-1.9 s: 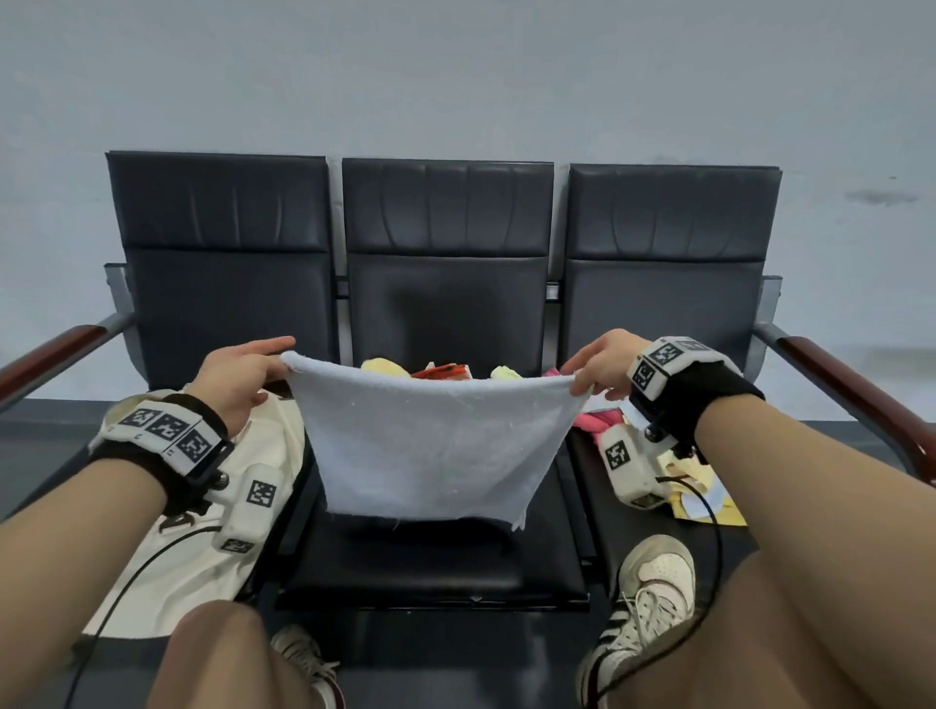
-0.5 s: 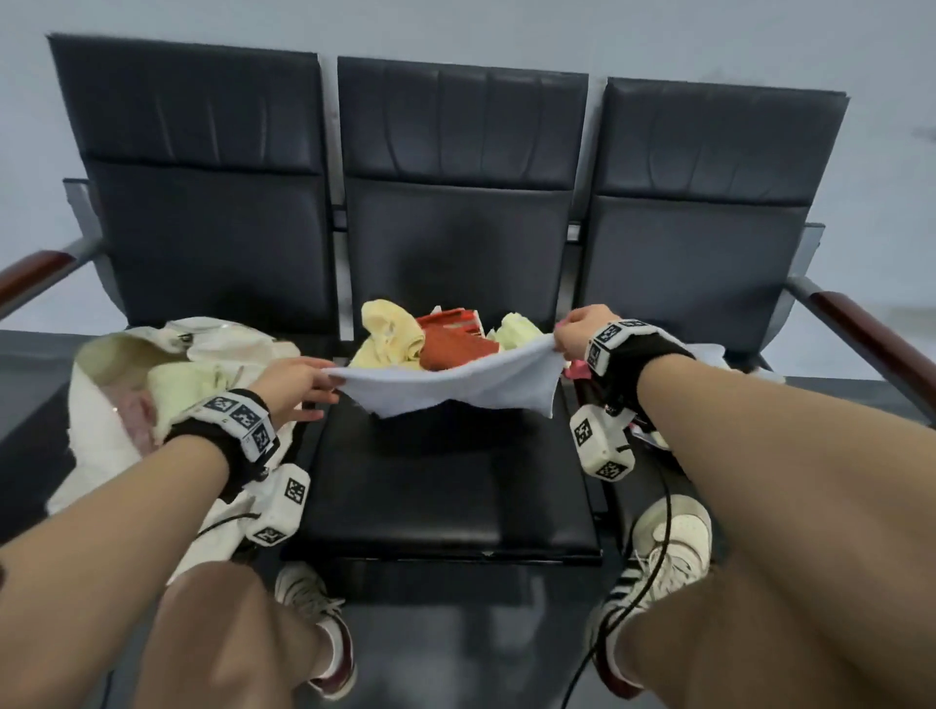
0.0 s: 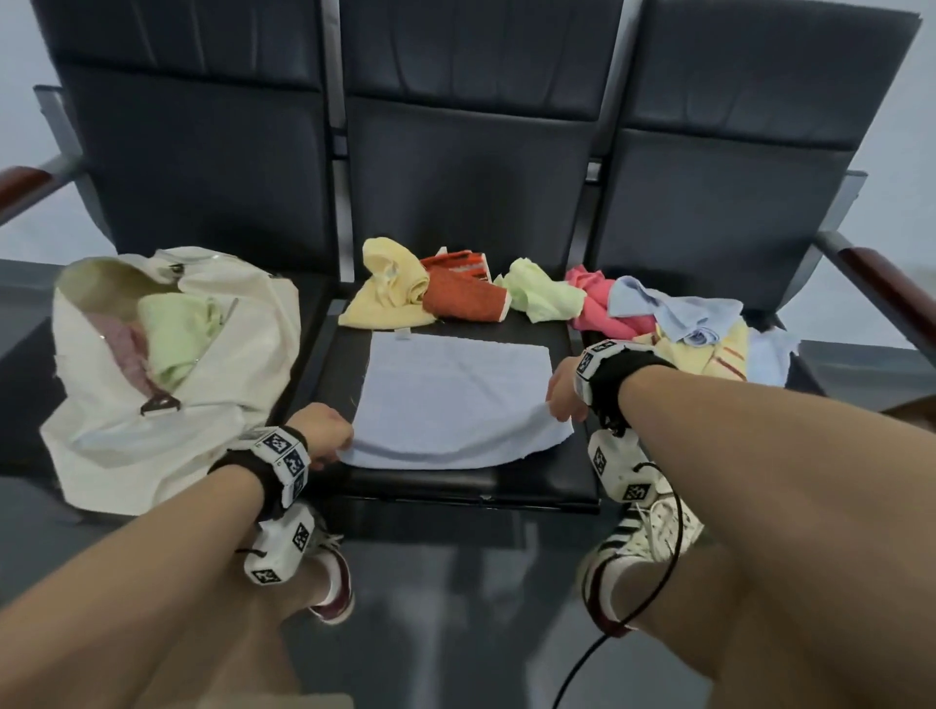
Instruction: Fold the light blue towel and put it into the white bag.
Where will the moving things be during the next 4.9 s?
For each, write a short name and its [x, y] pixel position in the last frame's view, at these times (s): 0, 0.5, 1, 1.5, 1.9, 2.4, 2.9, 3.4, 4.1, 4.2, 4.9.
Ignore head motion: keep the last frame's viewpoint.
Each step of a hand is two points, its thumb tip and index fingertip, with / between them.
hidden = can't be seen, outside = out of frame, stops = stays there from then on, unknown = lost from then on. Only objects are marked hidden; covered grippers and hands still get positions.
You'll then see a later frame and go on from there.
light blue towel: [453, 402] [455, 418] [442, 413] [415, 417] [424, 431] [420, 432] [405, 398] [407, 399] [424, 381] [425, 379] [459, 391]
left hand: [344, 442]/[351, 446] [354, 472]/[354, 487] [354, 453]/[348, 465] [345, 458]/[346, 460] [348, 469]/[354, 467] [343, 460]/[349, 460] [327, 423]/[334, 415] [349, 407]/[352, 406] [400, 399]/[404, 397] [418, 402]/[424, 399] [489, 446]/[506, 426]

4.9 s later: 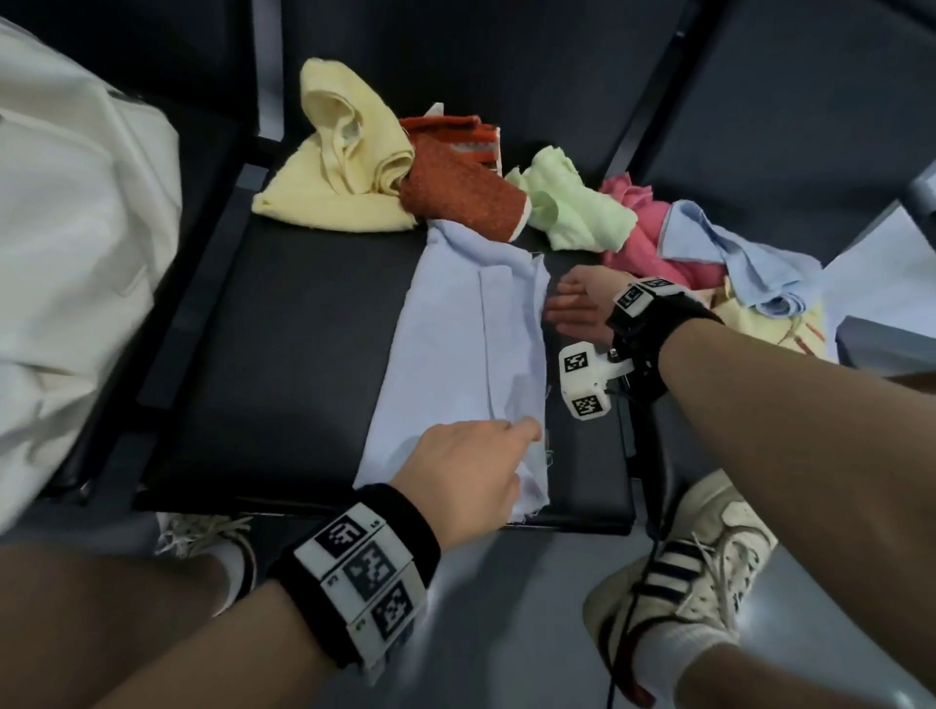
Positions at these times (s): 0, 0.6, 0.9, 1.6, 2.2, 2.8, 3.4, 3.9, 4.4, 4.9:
left hand: [513, 463]/[538, 427] [423, 500]/[441, 480] [395, 492]/[420, 471] [406, 483]/[425, 471] [387, 479]/[416, 475] [393, 446]/[420, 451] [424, 475]/[448, 464] [411, 478]/[436, 462] [435, 457]/[431, 471] [425, 478]/[438, 472]
right hand: [564, 284]/[561, 295] [490, 486]/[487, 469] [459, 508]/[466, 470] [475, 501]/[464, 486] [482, 479]/[468, 472] [479, 553]/[474, 523] [480, 483]/[466, 469] [473, 512]/[473, 498] [470, 538]/[466, 521] [469, 488]/[464, 461]

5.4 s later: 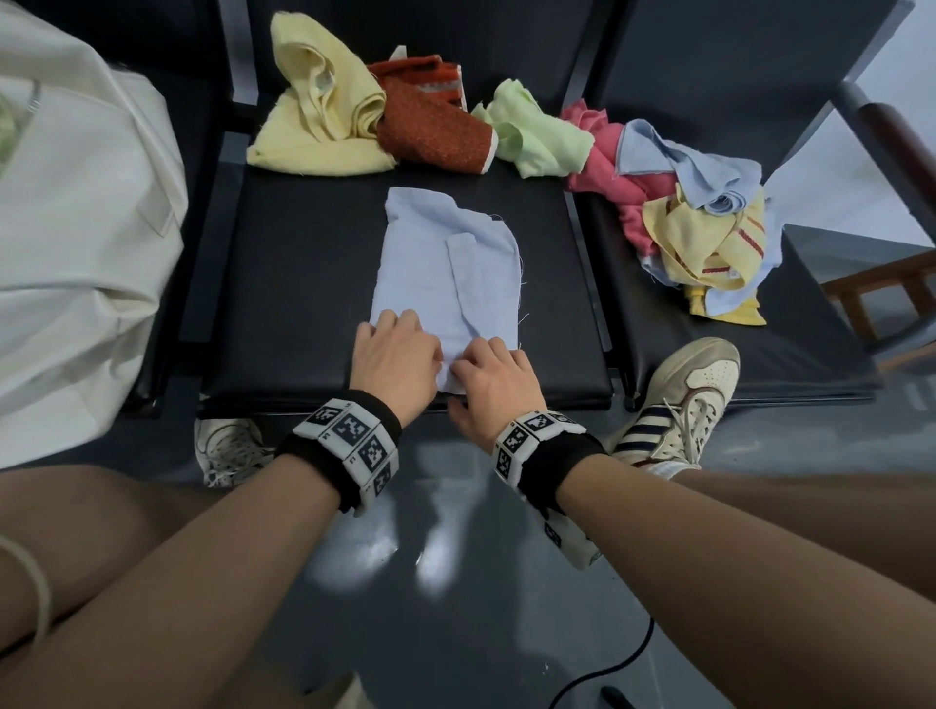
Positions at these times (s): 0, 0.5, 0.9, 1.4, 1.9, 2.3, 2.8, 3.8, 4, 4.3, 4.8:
light blue towel: [449, 282] [448, 284] [444, 292] [444, 290] [444, 298] [436, 307] [436, 307] [443, 323] [432, 329] [442, 332] [438, 342]
left hand: [439, 351]/[439, 351] [432, 368]/[435, 364] [428, 363]/[425, 380] [444, 370]/[437, 353] [428, 362]/[436, 352] [432, 362]/[428, 351] [428, 366]/[431, 351] [432, 357]/[428, 353] [432, 350]/[421, 352] [431, 378]/[421, 338] [421, 345]/[416, 338]
right hand: [459, 409]/[464, 397] [468, 378]/[454, 356] [456, 404]/[456, 381] [451, 365]/[440, 357] [453, 369]/[455, 358] [447, 376]/[445, 363] [451, 363]/[459, 351] [452, 381]/[468, 356] [451, 381]/[459, 354] [451, 367]/[462, 369] [459, 377]/[472, 350]

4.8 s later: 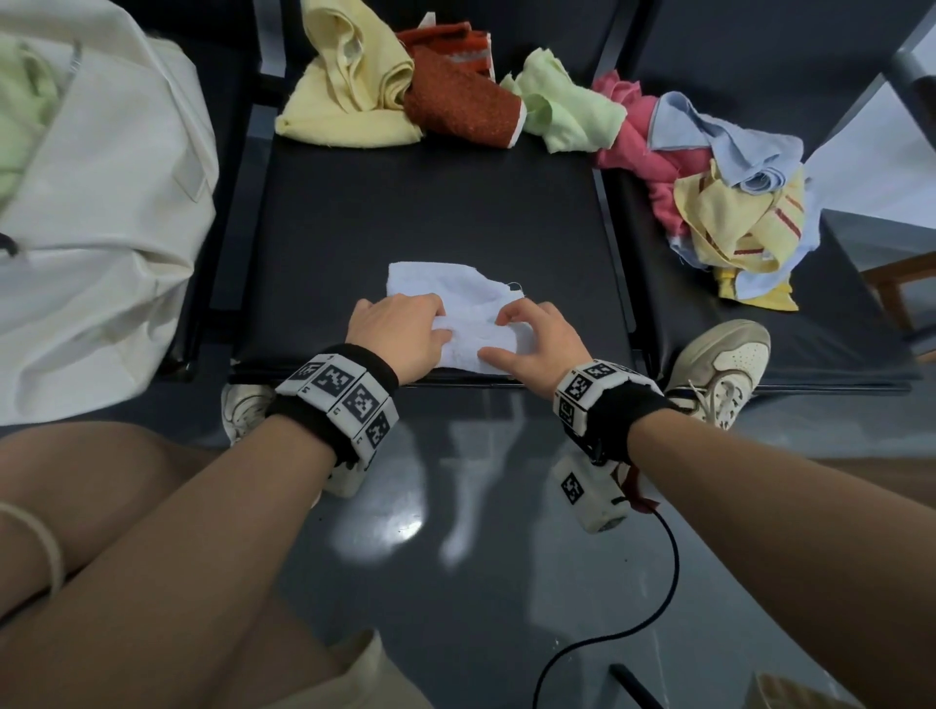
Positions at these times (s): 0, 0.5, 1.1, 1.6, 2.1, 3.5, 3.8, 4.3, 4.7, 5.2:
light blue towel: [462, 316] [461, 323] [458, 331] [460, 316] [456, 310] [53, 38] outside outside outside outside
left hand: [446, 317]/[440, 311] [455, 361]/[444, 315] [449, 334]/[426, 340] [428, 314]/[429, 303] [454, 312]/[440, 277] outside outside outside [65, 111]/outside [355, 151]/[310, 78]
right hand: [483, 351]/[496, 325] [485, 321]/[499, 321] [491, 345]/[492, 334] [484, 360]/[492, 305] [466, 359]/[488, 294] outside/[61, 50] outside outside [13, 17]/outside [375, 111]/[376, 65]

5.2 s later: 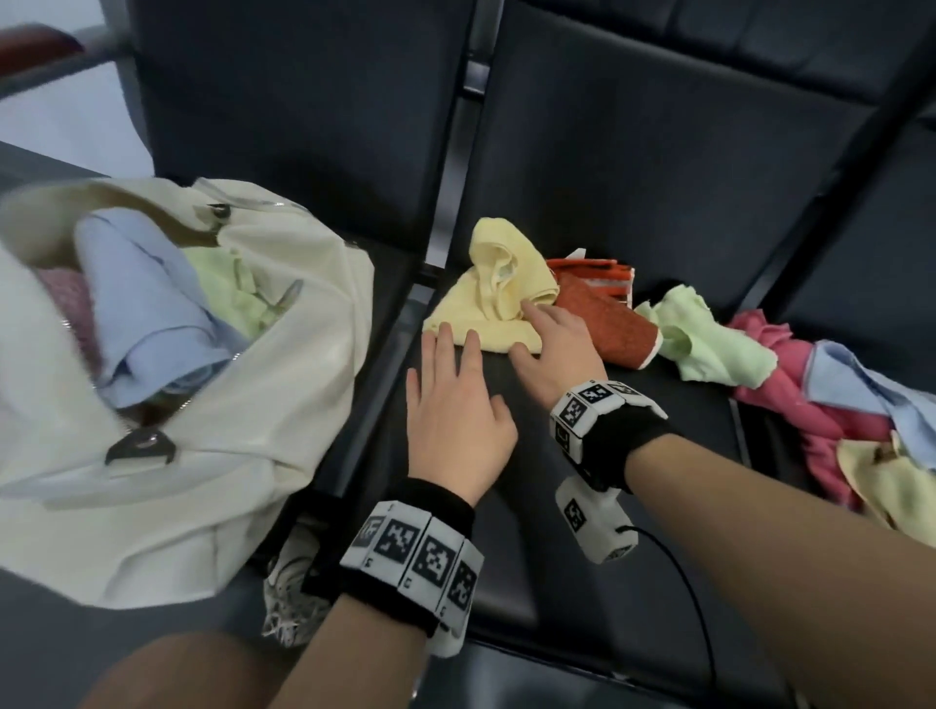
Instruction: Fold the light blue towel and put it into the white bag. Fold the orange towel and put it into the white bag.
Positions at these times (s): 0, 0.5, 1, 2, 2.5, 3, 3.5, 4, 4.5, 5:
orange towel: [603, 311] [584, 303] [587, 322] outside outside outside outside outside [924, 513] [920, 567]
left hand: [495, 389]/[469, 320] [563, 390]/[532, 328] [606, 410]/[573, 344] outside outside outside outside outside outside outside
right hand: [519, 343]/[527, 301] [583, 357]/[600, 296] [615, 346]/[615, 330] outside unknown

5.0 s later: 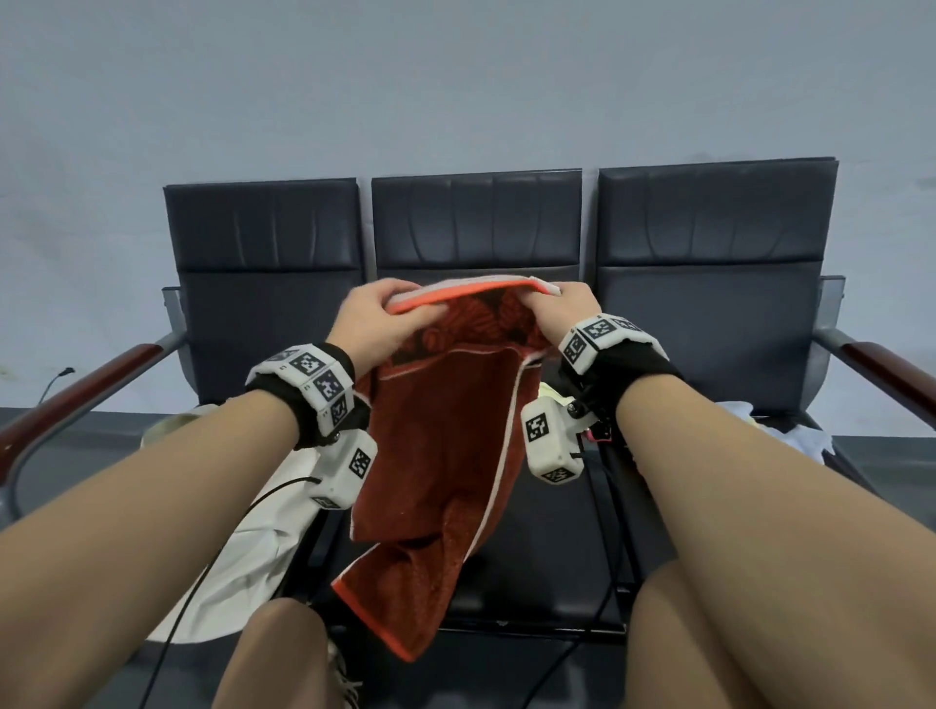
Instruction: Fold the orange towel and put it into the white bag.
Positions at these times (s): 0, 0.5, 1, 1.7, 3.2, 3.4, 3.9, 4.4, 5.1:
orange towel: [436, 446] [464, 449] [440, 404] [464, 459] [460, 442] [452, 429] [449, 458] [462, 440] [460, 482]
left hand: [444, 310]/[430, 299] [471, 361]/[458, 355] [454, 249]/[455, 266] [469, 352]/[465, 356] [334, 339]/[334, 325] [332, 335]/[331, 320] [326, 327]/[323, 339] [330, 346]/[314, 329] [331, 350]/[322, 350]
right hand: [519, 291]/[526, 312] [474, 304]/[491, 292] [425, 393]/[443, 386] [450, 327]/[455, 347] [582, 340]/[594, 343] [559, 344]/[576, 364] [569, 337]/[576, 357] [592, 350]/[612, 353] [619, 369]/[621, 371]

